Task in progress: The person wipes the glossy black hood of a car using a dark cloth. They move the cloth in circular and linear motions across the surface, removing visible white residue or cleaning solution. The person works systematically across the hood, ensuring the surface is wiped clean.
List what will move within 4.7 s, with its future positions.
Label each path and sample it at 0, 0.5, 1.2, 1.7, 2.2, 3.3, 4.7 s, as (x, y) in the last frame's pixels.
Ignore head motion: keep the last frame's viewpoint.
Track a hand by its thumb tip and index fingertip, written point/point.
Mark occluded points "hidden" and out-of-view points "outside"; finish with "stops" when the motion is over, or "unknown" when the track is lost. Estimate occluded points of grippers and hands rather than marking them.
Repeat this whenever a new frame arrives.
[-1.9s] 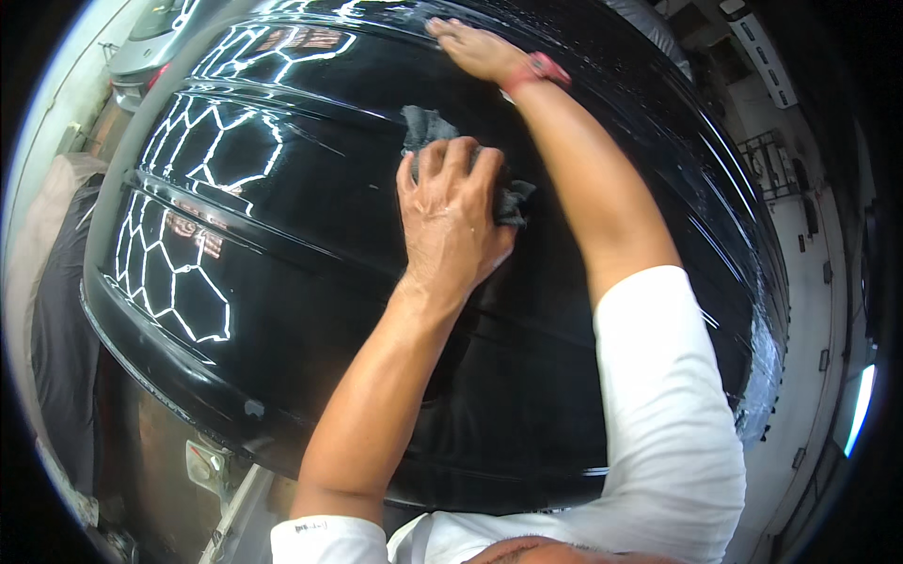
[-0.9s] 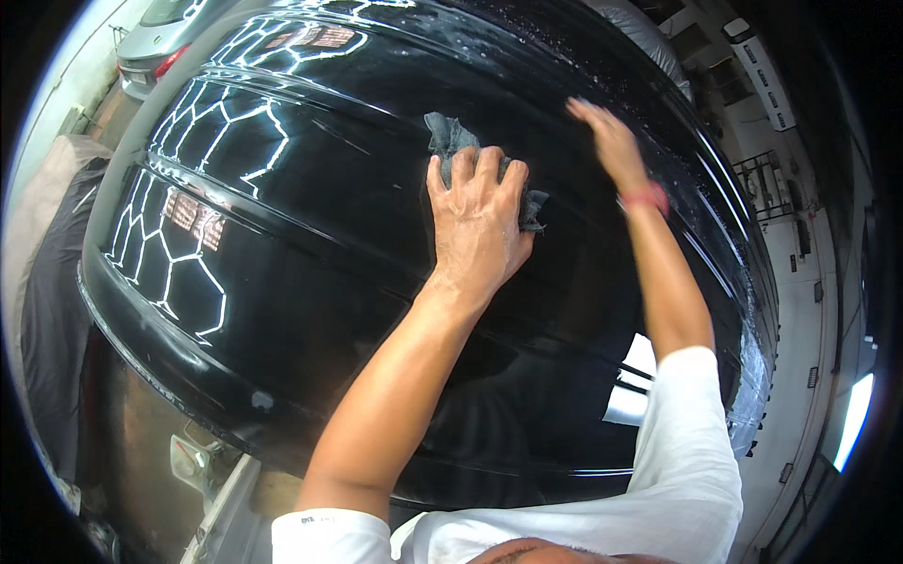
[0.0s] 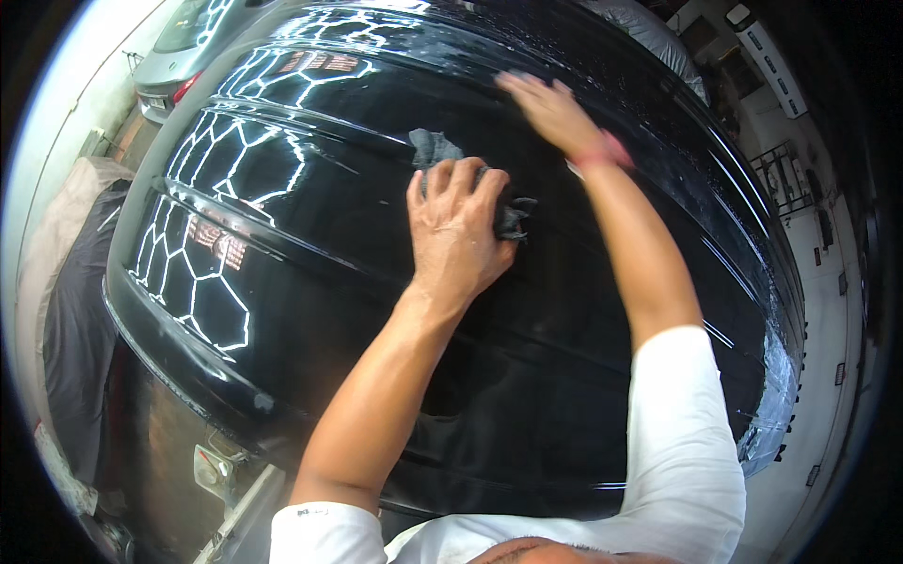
left hand: (503, 218)/(503, 180) (506, 222)/(510, 181) (485, 213)/(488, 174) (501, 217)/(505, 178) (512, 220)/(512, 182) (521, 215)/(519, 176) (498, 213)/(502, 174)
right hand: (526, 103)/(503, 81) (455, 70)/(459, 51) (501, 83)/(501, 61) (517, 74)/(522, 55) (549, 95)/(548, 77) (658, 162)/(640, 151) (557, 99)/(560, 88)

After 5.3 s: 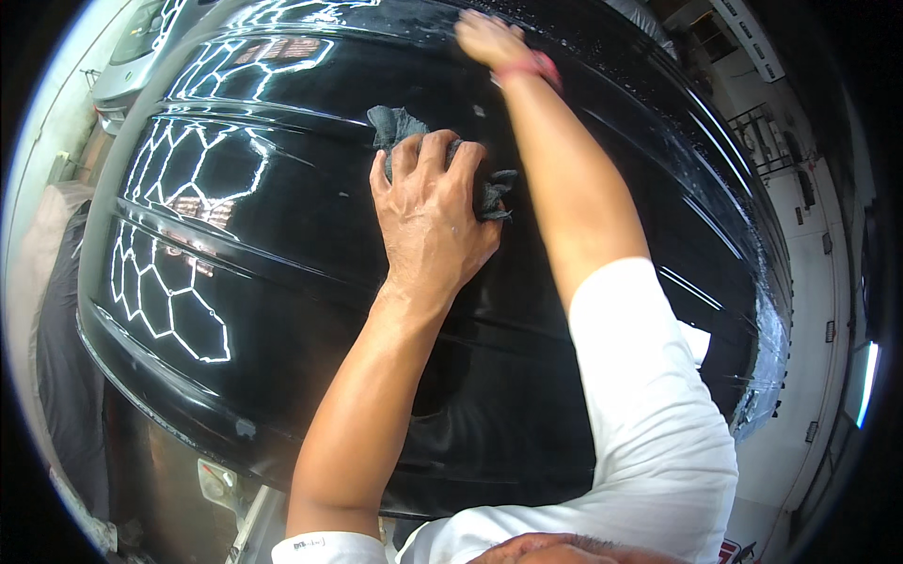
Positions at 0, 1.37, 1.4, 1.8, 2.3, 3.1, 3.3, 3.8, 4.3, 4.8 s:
dark gray cloth: (435, 158) (407, 148) (399, 149) (427, 148) (435, 156) (693, 144) (646, 218) (621, 251) (630, 252) (637, 251)
left hand: (482, 197)/(481, 156) (454, 185)/(447, 142) (444, 183)/(437, 141) (471, 182)/(465, 139) (451, 167)/(450, 104) (700, 169)/(688, 118) (645, 232)/(647, 205) (617, 269)/(633, 249) (631, 275)/(644, 250) (638, 271)/(649, 250)
right hand: (456, 28)/(459, 20) (423, 46)/(402, 32) (431, 51)/(406, 35) (539, 81)/(522, 66) (688, 184)/(687, 176) (609, 127)/(611, 104) (663, 158)/(658, 143) (605, 108)/(601, 85) (567, 89)/(565, 72) (700, 192)/(697, 180)

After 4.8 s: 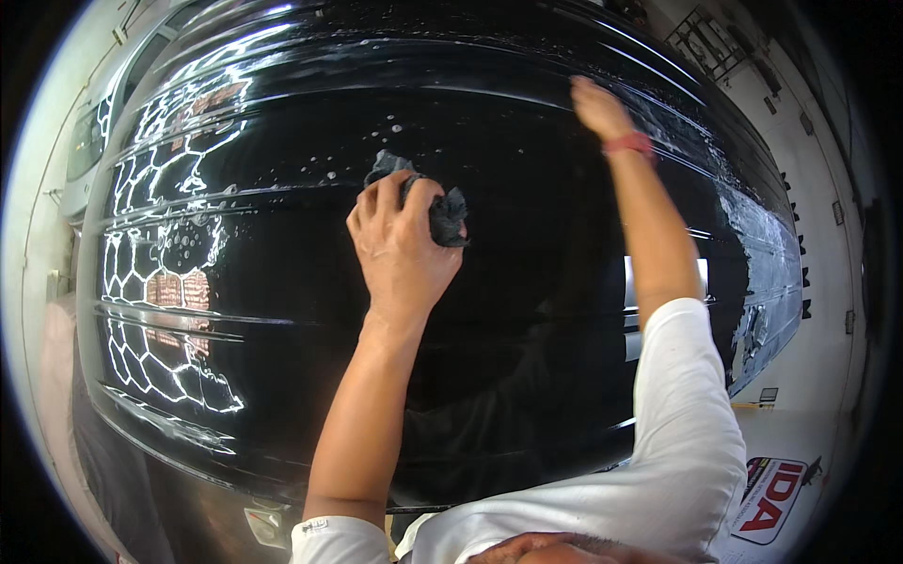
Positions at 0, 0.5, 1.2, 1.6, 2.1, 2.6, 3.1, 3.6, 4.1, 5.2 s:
dark gray cloth: (426, 202) (437, 202) (421, 199) (414, 202) (405, 205) (420, 203) (424, 199) (427, 197) (428, 194) (404, 200)
left hand: (446, 221)/(437, 195) (456, 219)/(448, 194) (444, 218)/(433, 192) (436, 220)/(424, 191) (424, 220)/(415, 194) (442, 220)/(434, 190) (448, 224)/(439, 192) (453, 219)/(445, 190) (455, 220)/(447, 188) (422, 214)/(412, 189)
right hand: (578, 99)/(573, 89) (644, 128)/(632, 115) (554, 97)/(534, 91) (570, 101)/(550, 90) (464, 87)/(445, 78) (370, 84)/(368, 67) (410, 75)/(409, 54) (552, 87)/(548, 80) (568, 85)/(567, 69) (566, 87)/(564, 70)

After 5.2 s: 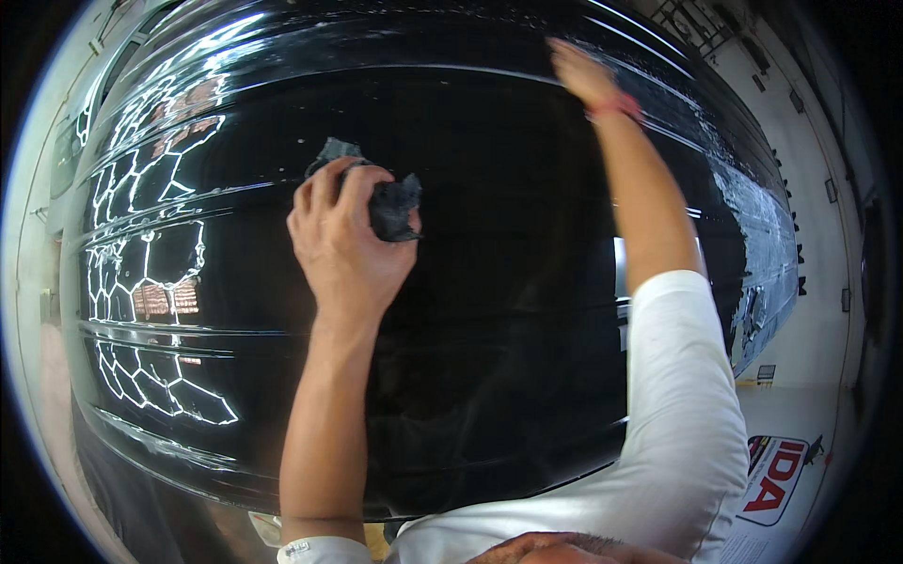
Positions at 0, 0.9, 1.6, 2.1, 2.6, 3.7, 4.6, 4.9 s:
dark gray cloth: (375, 192) (396, 188) (343, 188) (328, 236) (292, 241) (271, 238) (288, 228) (259, 236)
left hand: (396, 207)/(383, 179) (428, 211)/(414, 177) (361, 182)/(325, 166) (340, 262)/(327, 231) (315, 279)/(297, 235) (296, 268)/(271, 230) (314, 259)/(289, 216) (287, 265)/(262, 228)
right hand: (555, 65)/(552, 48) (479, 69)/(456, 57) (320, 76)/(310, 53) (586, 61)/(583, 47) (475, 41)/(468, 27) (277, 66)/(265, 54) (468, 49)/(457, 47) (212, 99)/(211, 94)

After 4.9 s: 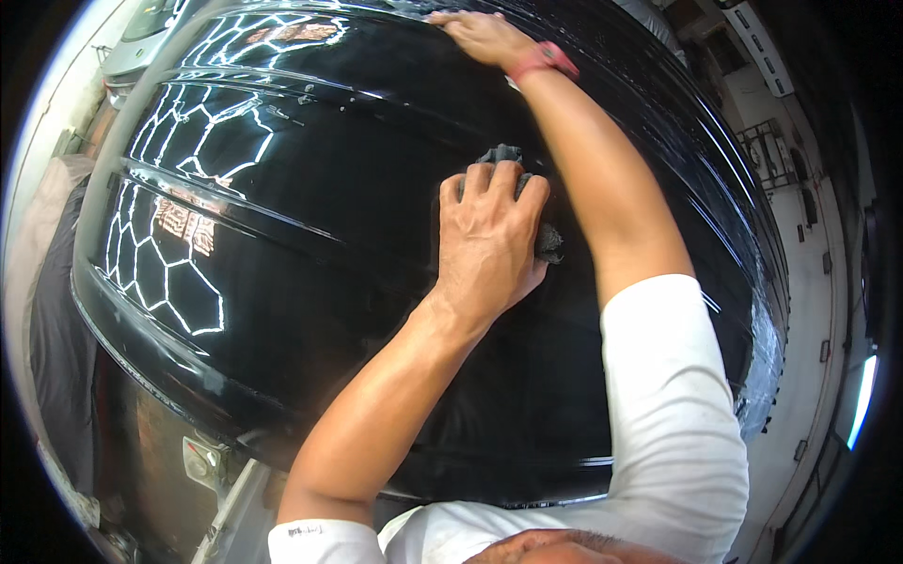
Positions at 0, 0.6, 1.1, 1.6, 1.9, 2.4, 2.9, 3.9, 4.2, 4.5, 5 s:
dark gray cloth: (516, 200) (518, 203) (519, 199) (530, 204) (505, 200) (511, 200) (526, 197) (635, 259) (626, 254) (638, 260) (631, 257)
left hand: (524, 239)/(538, 198) (527, 240)/(538, 197) (530, 238)/(544, 199) (540, 244)/(553, 201) (511, 239)/(526, 198) (511, 230)/(526, 193) (523, 207)/(535, 182) (633, 280)/(651, 259) (626, 282)/(644, 257) (638, 283)/(655, 261) (633, 289)/(650, 265)
right hand: (443, 28)/(431, 20) (435, 26)/(435, 9) (516, 39)/(516, 19) (617, 95)/(612, 81) (481, 29)/(480, 12) (535, 62)/(536, 51) (664, 146)/(661, 140) (704, 185)/(699, 176) (577, 84)/(569, 70) (684, 166)/(673, 150) (614, 107)/(599, 98)

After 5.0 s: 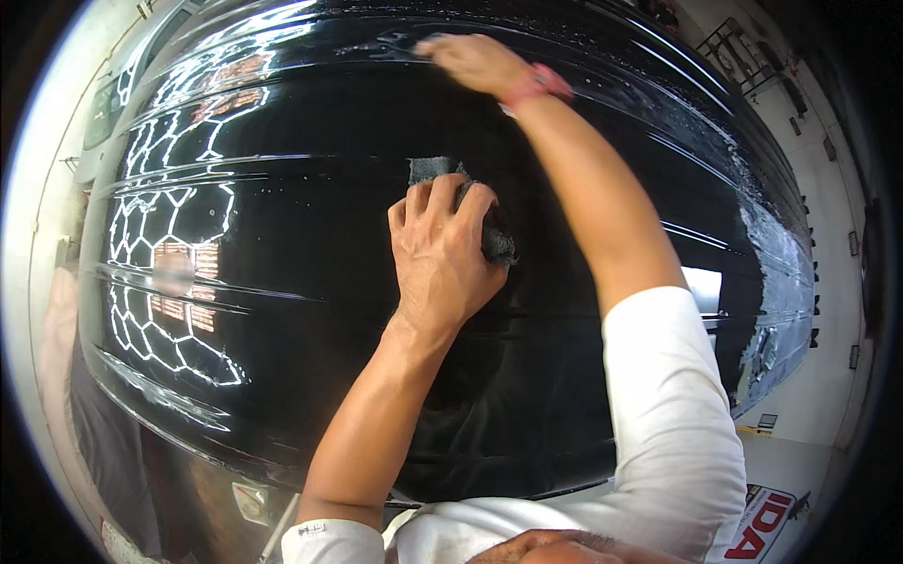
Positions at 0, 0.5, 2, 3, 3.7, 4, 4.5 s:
dark gray cloth: (463, 206) (462, 208) (490, 254) (659, 171) (663, 163) (669, 164) (680, 173)
small gray sandpaper sheet: (422, 49) (404, 54) (190, 268) hidden hidden hidden hidden
left hand: (490, 243)/(490, 206) (486, 237)/(486, 202) (169, 270)/(172, 256) (302, 76)/(298, 72) (371, 48)/(352, 34) (516, 62)/(509, 40) (367, 45)/(366, 30)
right hand: (437, 54)/(427, 52) (401, 58)/(408, 62) (466, 294)/(507, 251) (647, 168)/(668, 159) (656, 163)/(679, 155) (662, 161)/(684, 151) (672, 167)/(693, 159)

